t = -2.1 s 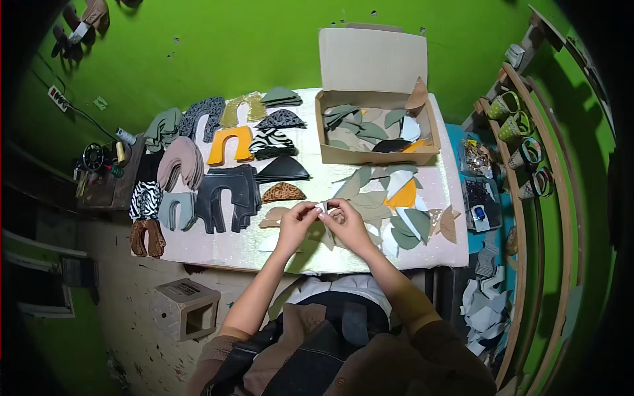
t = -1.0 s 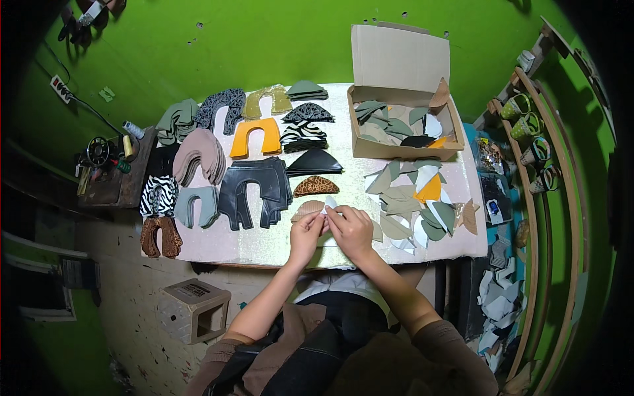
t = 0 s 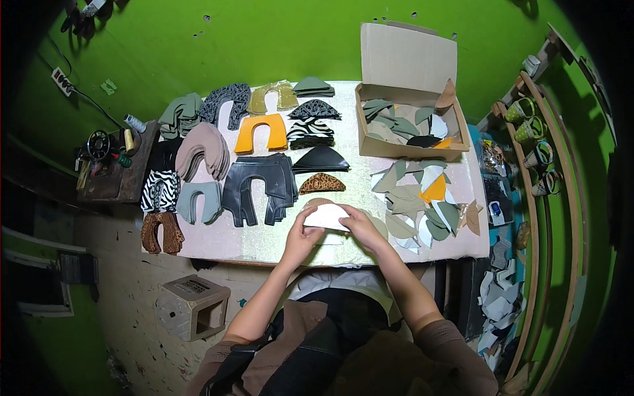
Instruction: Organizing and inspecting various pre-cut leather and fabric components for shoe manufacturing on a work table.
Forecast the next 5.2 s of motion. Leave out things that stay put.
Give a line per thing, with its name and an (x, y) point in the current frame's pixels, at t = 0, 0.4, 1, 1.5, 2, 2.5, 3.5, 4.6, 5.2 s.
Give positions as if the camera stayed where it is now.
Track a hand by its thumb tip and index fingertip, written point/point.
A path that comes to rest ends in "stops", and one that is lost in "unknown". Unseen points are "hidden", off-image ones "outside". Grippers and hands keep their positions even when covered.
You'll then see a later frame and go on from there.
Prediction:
white half-moon leather piece: (327, 217) (327, 224) (320, 232) (320, 234) (321, 234) (325, 234) (332, 234) stops
white half-moon leather pieces: hidden hidden hidden hidden hidden hidden hidden (432, 217) (424, 200)
left hand: (323, 230)/(314, 208) (324, 237)/(313, 211) (315, 248)/(311, 223) (317, 247)/(314, 224) (316, 248)/(315, 225) (316, 248)/(314, 225) (325, 246)/(319, 223) (423, 210)/(418, 202) (414, 201)/(410, 200)
right hand: (339, 220)/(333, 208) (341, 230)/(330, 210) (335, 238)/(331, 224) (332, 247)/(325, 225) (335, 246)/(327, 226) (343, 239)/(339, 229) (345, 245)/(341, 234) (446, 214)/(442, 209) (446, 207)/(445, 197)

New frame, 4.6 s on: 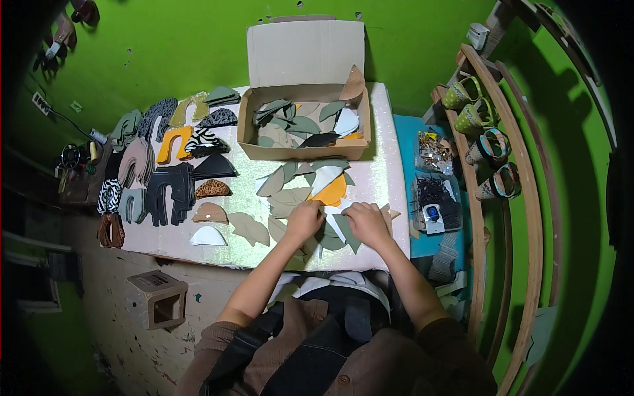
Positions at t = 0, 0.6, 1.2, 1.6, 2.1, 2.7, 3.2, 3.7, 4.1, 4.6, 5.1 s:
white half-moon leather pieces: (334, 223) (323, 204) (331, 206) (320, 207) (281, 202) (220, 234) (219, 235) (220, 235) (217, 235) (208, 237) (208, 237)
left hand: (323, 214)/(319, 205) (306, 205)/(302, 204) (308, 205)/(315, 204) (309, 205)/(316, 204) (265, 206)/(272, 203) (206, 239)/(203, 241) (217, 249)/(211, 225) (218, 248)/(214, 227) (216, 247)/(212, 226) (248, 242)/(251, 232) (312, 248)/(311, 222)
right hand: (350, 220)/(347, 214) (356, 211)/(357, 199) (341, 197)/(336, 194) (319, 202)/(315, 197) (292, 210)/(291, 207) (231, 240)/(235, 228) (225, 248)/(230, 227) (226, 249)/(228, 229) (224, 246)/(226, 226) (266, 239)/(261, 229) (335, 240)/(329, 212)

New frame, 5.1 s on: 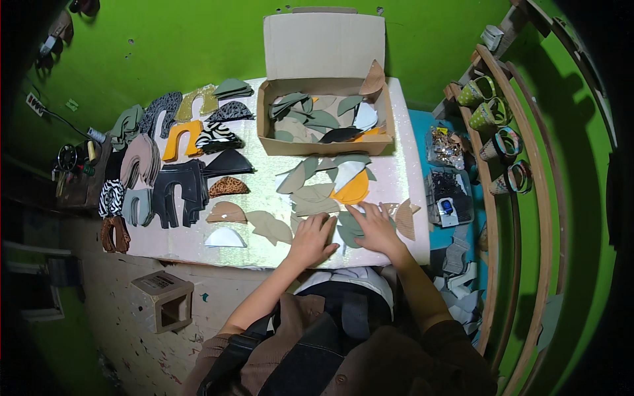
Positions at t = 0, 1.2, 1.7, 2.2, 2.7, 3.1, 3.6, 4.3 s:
white half-moon leather piece: (348, 173) (348, 173) (337, 183) (303, 212) (234, 228) (229, 236) (225, 237) (223, 234)
left hand: (335, 244)/(333, 218) (354, 208)/(350, 205) (332, 192)/(330, 189) (293, 207)/(291, 203) (227, 231)/(224, 228) (222, 237)/(220, 234) (230, 251)/(225, 226) (232, 244)/(228, 222)
right hand: (357, 236)/(350, 208) (378, 203)/(377, 196) (358, 194)/(361, 183) (311, 208)/(308, 202) (249, 232)/(251, 221) (245, 243)/(249, 230) (242, 250)/(240, 226) (242, 244)/(239, 227)

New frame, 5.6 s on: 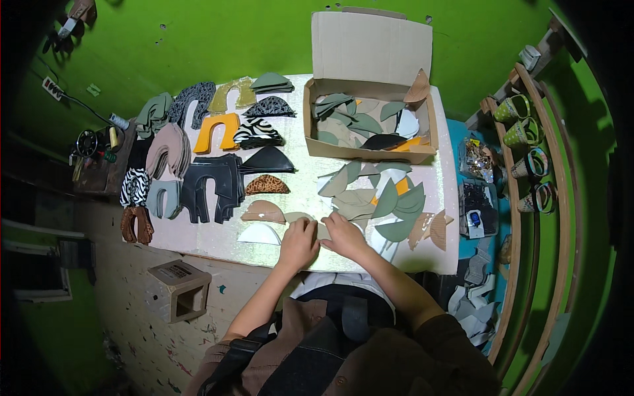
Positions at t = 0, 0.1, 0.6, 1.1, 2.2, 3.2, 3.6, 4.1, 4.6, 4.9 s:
green half-moon pieces with beige backs: (299, 218) (299, 218) (306, 222) (299, 223) (268, 208) (278, 206) (276, 200) (263, 133) (264, 77) (270, 83)
left hand: (317, 240)/(315, 221) (320, 241)/(318, 221) (322, 246)/(316, 224) (296, 219)/(300, 219) (256, 202)/(270, 204) (262, 204)/(268, 202) (265, 201)/(273, 195) (254, 141)/(258, 137) (256, 85)/(255, 83) (261, 89)/(258, 84)
right hand: (324, 239)/(326, 226) (325, 239)/(326, 227) (322, 232)/(323, 228) (309, 226)/(309, 221) (316, 209)/(318, 208) (301, 208)/(307, 200) (298, 201)/(302, 195) (287, 140)/(294, 127) (283, 80)/(283, 77) (289, 86)/(286, 85)

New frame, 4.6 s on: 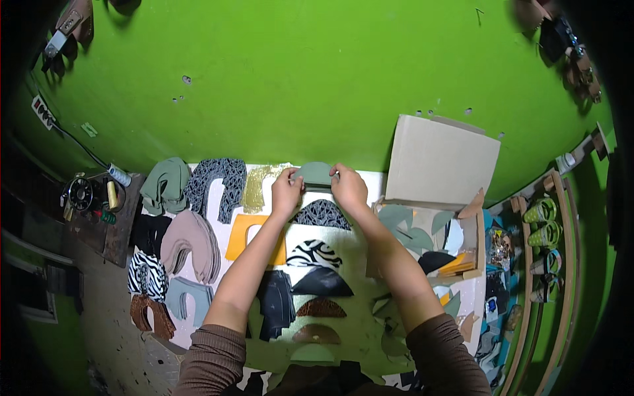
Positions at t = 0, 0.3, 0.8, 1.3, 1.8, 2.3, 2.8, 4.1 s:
left hand: (301, 178)/(298, 173) (303, 180)/(299, 172) (313, 192)/(314, 179) (328, 240)/(327, 219) (370, 297)/(374, 279) (406, 318)/(414, 302) (417, 319)/(417, 304) (395, 312)/(400, 305)
right hand: (335, 179)/(335, 175) (336, 180)/(331, 177) (331, 189)/(327, 184) (341, 239)/(340, 231) (423, 293)/(421, 282) (432, 304)/(438, 295) (428, 310)/(424, 305) (433, 305)/(431, 294)

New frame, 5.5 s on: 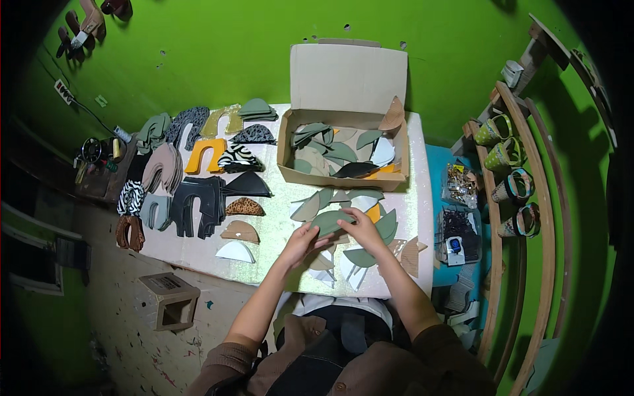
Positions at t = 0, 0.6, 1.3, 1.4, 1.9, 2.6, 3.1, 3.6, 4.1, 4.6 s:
green half-moon leather pieces: (331, 222) (264, 158) (254, 109) stops
green half-moon leather piece: (386, 226) (386, 226) (386, 226) (386, 226) (386, 226) (386, 226) (386, 226) (387, 222) (356, 222) (334, 230)
left hand: (317, 226)/(325, 222) (250, 166)/(251, 167) (245, 117)/(242, 117) (246, 116)/(242, 117) (242, 117)/(243, 116) (284, 191)/(289, 184) (329, 229)/(336, 222) (348, 237)/(352, 232) (337, 218)/(337, 212) (322, 226)/(321, 220)
right hand: (338, 220)/(341, 213) (283, 159)/(286, 153) (270, 115)/(267, 113) (271, 115)/(268, 111) (272, 115)/(270, 112) (293, 190)/(293, 186) (345, 234)/(345, 228) (373, 239)/(375, 226) (364, 236)/(355, 232) (345, 236)/(339, 221)

